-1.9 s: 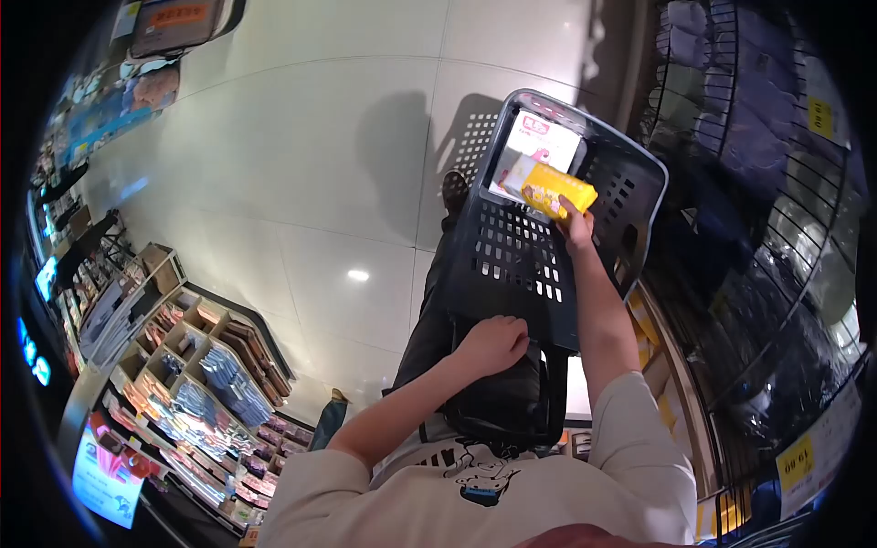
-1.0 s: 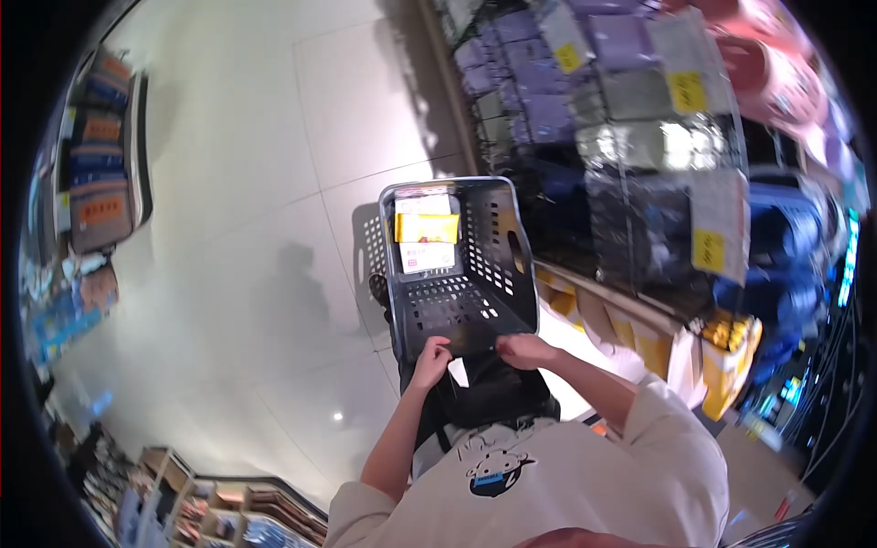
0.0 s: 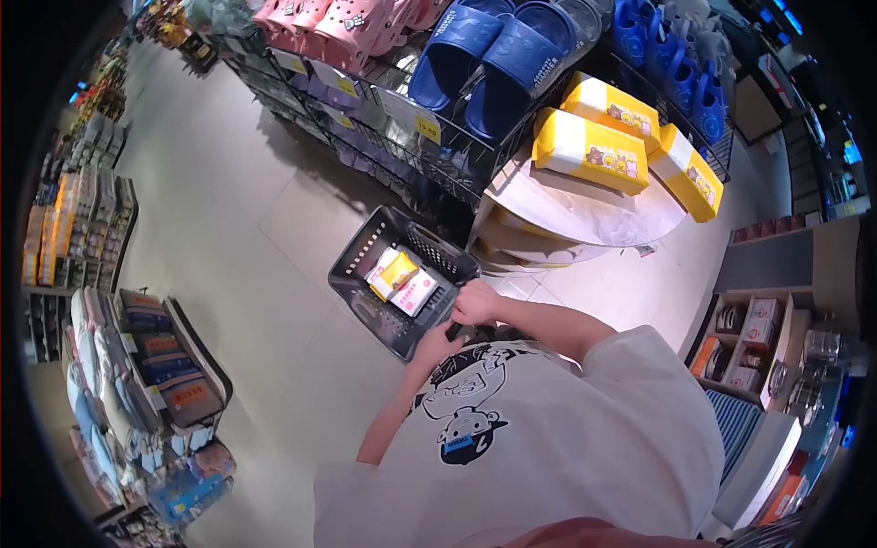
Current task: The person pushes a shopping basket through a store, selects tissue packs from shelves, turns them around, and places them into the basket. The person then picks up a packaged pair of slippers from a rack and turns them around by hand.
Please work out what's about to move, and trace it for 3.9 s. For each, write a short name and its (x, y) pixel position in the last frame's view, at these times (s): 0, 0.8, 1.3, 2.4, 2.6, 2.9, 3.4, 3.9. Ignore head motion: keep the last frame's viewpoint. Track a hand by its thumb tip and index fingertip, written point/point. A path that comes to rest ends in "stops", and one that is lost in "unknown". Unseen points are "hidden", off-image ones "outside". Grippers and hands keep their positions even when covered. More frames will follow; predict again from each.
dark gray wheeled shopping basket: (404, 281) (393, 278) (342, 280) (263, 230) (265, 208) (267, 186) (268, 179) (233, 199)
yellow tissue pack: (396, 273) (389, 280) (334, 285) (257, 232) (262, 208) (270, 183) (273, 174) (230, 193)
left hand: (465, 338)/(457, 328) (446, 310)/(433, 311) (394, 292)/(390, 290) (289, 260)/(288, 261) (284, 250)/(282, 251) (274, 232)/(273, 231) (276, 218)/(271, 229) (246, 237)/(247, 242)
right hand: (457, 313)/(470, 310) (434, 283)/(442, 276) (377, 259)/(385, 257) (305, 238)/(308, 237) (297, 230)/(300, 228) (288, 214)/(290, 213) (283, 199)/(283, 197) (258, 227)/(260, 224)

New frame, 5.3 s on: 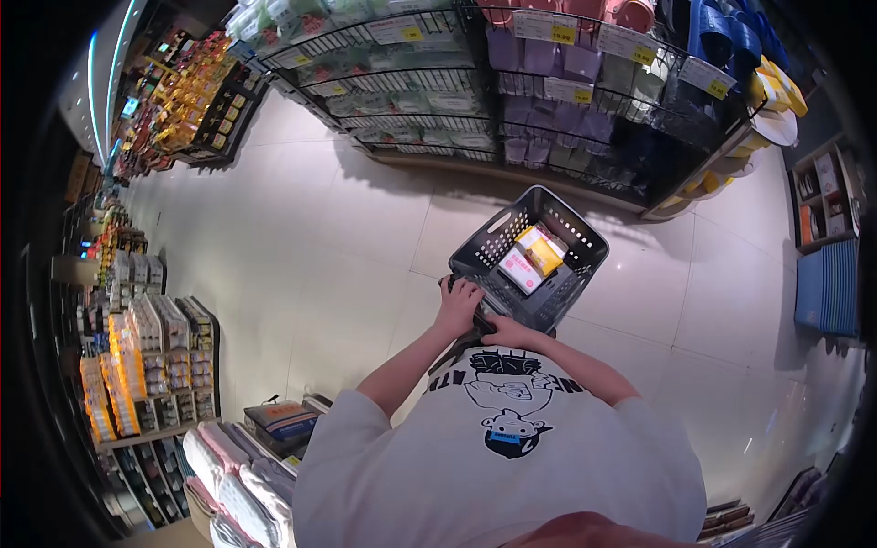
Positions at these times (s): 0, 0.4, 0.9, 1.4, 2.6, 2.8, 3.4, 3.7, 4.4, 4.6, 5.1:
dark gray wheeled shopping basket: (532, 260) (554, 261) (588, 268) (614, 266) (640, 257) (640, 253) (641, 258) stops
yellow tissue pack: (541, 251) (563, 255) (590, 269) (613, 266) (637, 258) (637, 259) (636, 259) stops
left hand: (474, 311)/(483, 294) (474, 262)/(487, 252) (524, 240)/(530, 236) (564, 239)/(574, 238) (607, 122)/(606, 133) (601, 87)/(605, 76) (623, 80)/(618, 74) (628, 84)/(624, 80) (622, 83)/(621, 83) (613, 83)/(614, 84) (618, 75)/(622, 79)
right hand: (483, 340)/(485, 328) (473, 286)/(485, 282) (517, 257)/(529, 261) (559, 256)/(566, 262) (609, 244)/(618, 251) (607, 232)/(614, 239) (607, 238)/(616, 248) (610, 247)/(615, 249) (657, 152)/(656, 154) (654, 90)/(656, 95) (657, 87)/(654, 92)

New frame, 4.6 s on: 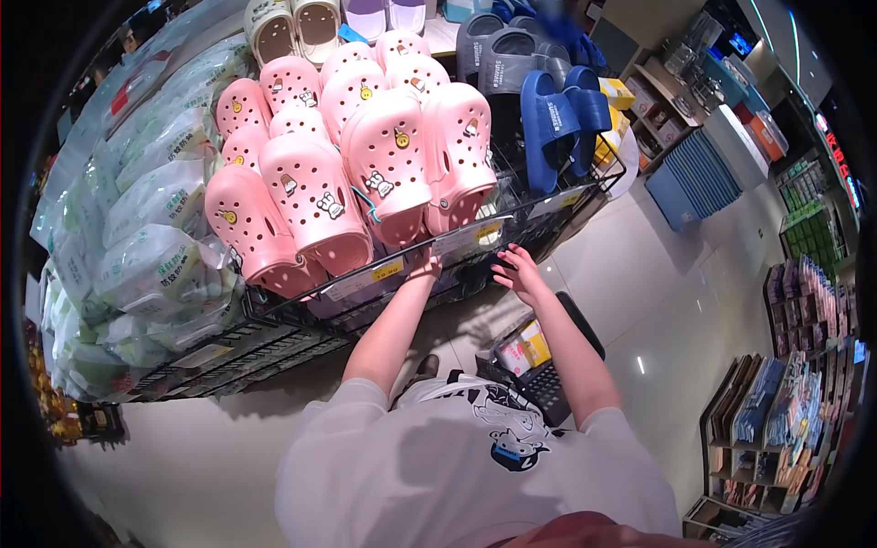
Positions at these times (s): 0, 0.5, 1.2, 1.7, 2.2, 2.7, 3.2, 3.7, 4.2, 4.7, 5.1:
pale green slippers in clear plastic bag: hidden hidden (490, 270) (495, 272) (488, 309) (481, 352) (478, 425) (482, 473) (468, 468) (472, 483) (466, 478)
left hand: (456, 261)/(455, 255) (459, 249)/(461, 245) (474, 280)/(481, 275) (481, 299)/(489, 289) (469, 351)/(477, 340) (463, 397)/(470, 386) (451, 474)/(460, 450) (458, 528)/(442, 494) (445, 533)/(438, 507) (446, 538)/(438, 516) (442, 536)/(434, 505)
right hand: (510, 252)/(509, 247) (497, 221)/(495, 226) (516, 266)/(515, 257) (527, 223)/(530, 221) (529, 225)/(532, 213) (541, 271)/(549, 254) (525, 435)/(512, 403) (538, 487)/(536, 454) (524, 489)/(522, 460) (525, 508)/(525, 479) (519, 507)/(524, 474)

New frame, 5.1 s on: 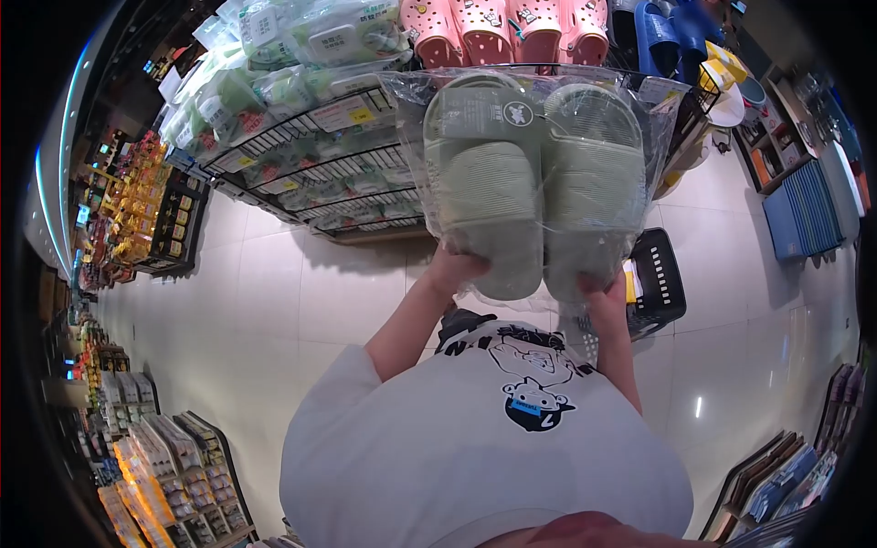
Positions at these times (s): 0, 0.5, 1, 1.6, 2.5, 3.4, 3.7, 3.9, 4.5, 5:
pale green slippers in clear plastic bag: (537, 188) (532, 190) (529, 200) (545, 201) (551, 206) (538, 193) (527, 181) (513, 180) (531, 193) (568, 220)
left hand: (482, 269)/(494, 213) (480, 257)/(494, 215) (471, 247)/(508, 228) (519, 297)/(533, 247) (620, 336)/(624, 311) (599, 319)/(601, 292) (442, 253)/(489, 207) (431, 259)/(474, 209) (471, 220)/(486, 200) (500, 195)/(523, 167)
right hand: (576, 278)/(590, 245) (571, 280)/(589, 234) (582, 272)/(581, 240) (592, 278)/(575, 241) (632, 218)/(607, 180) (623, 215)/(606, 184) (600, 259)/(589, 208) (581, 266)/(579, 216) (524, 321)/(570, 251) (487, 342)/(486, 328)

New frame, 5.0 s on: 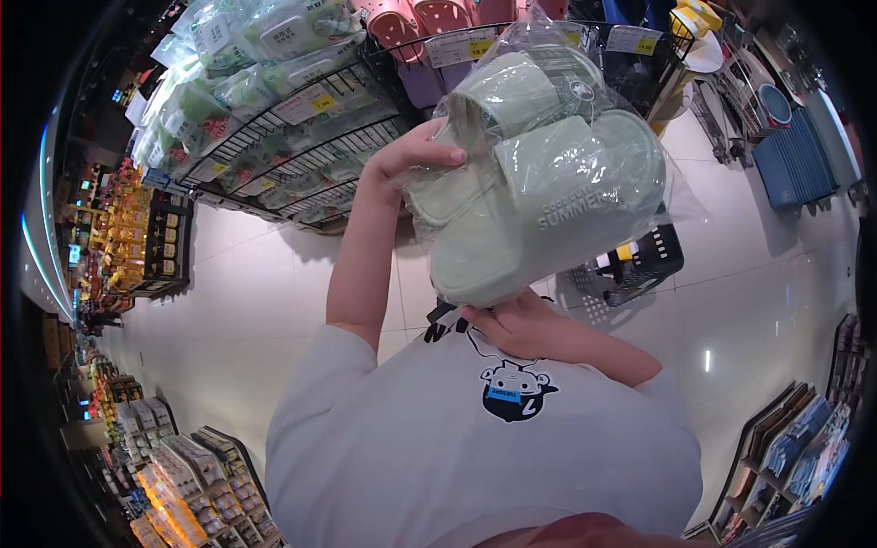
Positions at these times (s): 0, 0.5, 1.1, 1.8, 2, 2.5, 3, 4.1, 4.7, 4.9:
pale green slippers in clear plastic bag: (534, 171) (546, 179) (535, 186) (544, 156) (534, 140) (501, 155) (495, 158) (451, 213) (412, 215) (417, 194)
left hand: (455, 154)/(482, 124) (481, 157)/(510, 129) (469, 162)/(503, 130) (471, 153)/(491, 118) (467, 163)/(470, 126) (402, 182)/(432, 164) (444, 204)/(470, 194) (392, 257)/(429, 236) (360, 277)/(395, 245) (346, 249)/(390, 224)
right hand: (464, 312)/(464, 298) (466, 317)/(476, 278) (466, 329)/(480, 308) (479, 316)/(486, 266) (548, 247)/(554, 210) (552, 264)/(556, 210) (534, 263)/(545, 215) (520, 272)/(490, 242) (482, 272)/(457, 239) (474, 250)/(456, 217)

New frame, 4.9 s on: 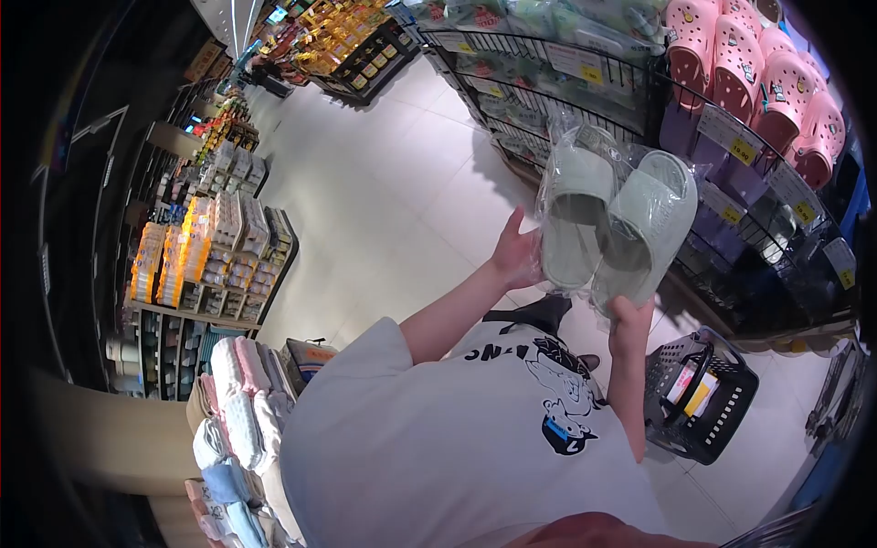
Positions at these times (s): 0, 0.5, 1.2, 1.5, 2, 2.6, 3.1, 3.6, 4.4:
pale green slippers in clear plastic bag: (612, 219) (608, 149) (589, 71) (595, 63) (597, 55) (594, 64) (585, 73) (590, 86) (565, 78)
left hand: (526, 206)/(573, 220) (585, 187)/(582, 171) (552, 111)/(572, 103) (565, 96)/(571, 84) (533, 55)/(559, 49) (558, 46)/(546, 33) (555, 65)/(549, 43) (551, 77)/(558, 67) (508, 57)/(499, 35)
right hand: (611, 301)/(622, 264) (608, 208)/(638, 183) (583, 119)/(605, 104) (593, 108)/(607, 96) (626, 122)/(626, 108) (611, 130)/(619, 119) (624, 92)/(632, 100) (619, 95)/(629, 99) (603, 108)/(600, 78)

